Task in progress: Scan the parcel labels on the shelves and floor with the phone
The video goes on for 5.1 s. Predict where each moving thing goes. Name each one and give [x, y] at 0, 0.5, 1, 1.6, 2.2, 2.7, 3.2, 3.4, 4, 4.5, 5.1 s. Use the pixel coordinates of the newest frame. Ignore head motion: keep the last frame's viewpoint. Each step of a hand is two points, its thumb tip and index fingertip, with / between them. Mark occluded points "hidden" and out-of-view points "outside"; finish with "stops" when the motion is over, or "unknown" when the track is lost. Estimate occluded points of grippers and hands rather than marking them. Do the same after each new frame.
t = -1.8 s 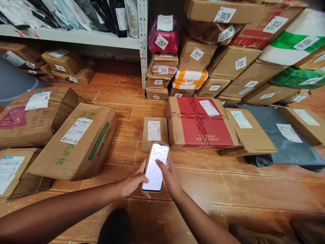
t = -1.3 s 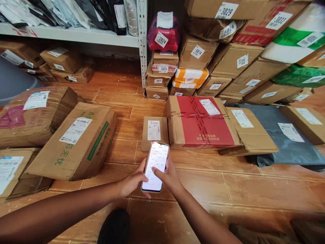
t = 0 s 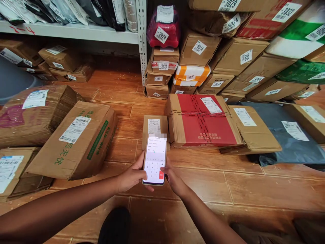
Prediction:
left hand: [147, 180]/[154, 150] [147, 179]/[155, 152] [145, 179]/[155, 152] [145, 180]/[155, 152] [143, 180]/[155, 151] [143, 180]/[154, 151] [146, 179]/[155, 151] [147, 181]/[155, 150] [153, 165]/[153, 152] [148, 173]/[155, 153] [148, 165]/[153, 151]
right hand: [160, 168]/[154, 153] [163, 170]/[154, 155] [163, 173]/[155, 155] [161, 177]/[155, 157] [159, 179]/[156, 156] [159, 179]/[157, 156] [160, 180]/[157, 157] [160, 179]/[157, 157] [158, 181]/[156, 157] [155, 175]/[157, 159] [159, 170]/[155, 156]

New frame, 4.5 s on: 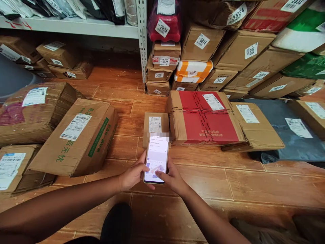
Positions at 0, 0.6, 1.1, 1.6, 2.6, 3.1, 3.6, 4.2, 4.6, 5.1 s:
smartphone: [156, 159] [156, 159] [156, 159] [156, 160] [160, 168] [160, 167] [160, 165] stops
left hand: [149, 171]/[156, 150] [149, 162]/[154, 148] [150, 164]/[155, 148] [150, 164]/[155, 149] [154, 175]/[161, 155] [153, 174]/[160, 156] [152, 171]/[158, 152] [151, 171]/[158, 153] stops
right hand: [156, 172]/[158, 156] [161, 167]/[156, 153] [161, 169]/[157, 155] [161, 166]/[158, 156] [168, 146]/[169, 146] [168, 146]/[168, 147] [161, 156]/[165, 148] [160, 156]/[164, 148] [161, 157]/[164, 148] [164, 153]/[165, 148]

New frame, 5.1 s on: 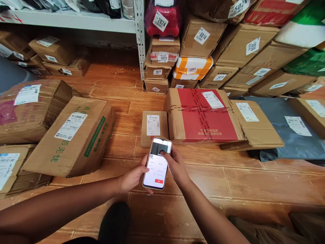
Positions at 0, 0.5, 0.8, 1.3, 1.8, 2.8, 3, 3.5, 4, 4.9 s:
left hand: [148, 170]/[157, 154] [151, 173]/[158, 155] [151, 173]/[157, 154] [150, 174]/[156, 153] [150, 174]/[155, 152] [151, 172]/[154, 149] [152, 172]/[155, 148] [146, 164]/[154, 153] stops
right hand: [161, 152]/[162, 148] [154, 155]/[162, 148] [156, 151]/[161, 147] [153, 152]/[159, 149] [153, 155]/[160, 149] [152, 153]/[159, 149] [152, 151]/[158, 148] [152, 169]/[158, 150] [155, 161]/[158, 151] [161, 164]/[157, 152]

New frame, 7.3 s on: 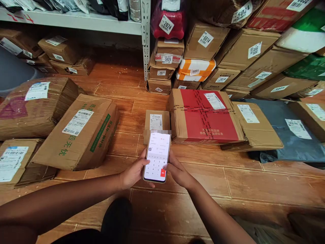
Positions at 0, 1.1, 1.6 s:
right hand: [163, 167]/[159, 148] [158, 148]/[160, 146] [158, 153]/[158, 145]

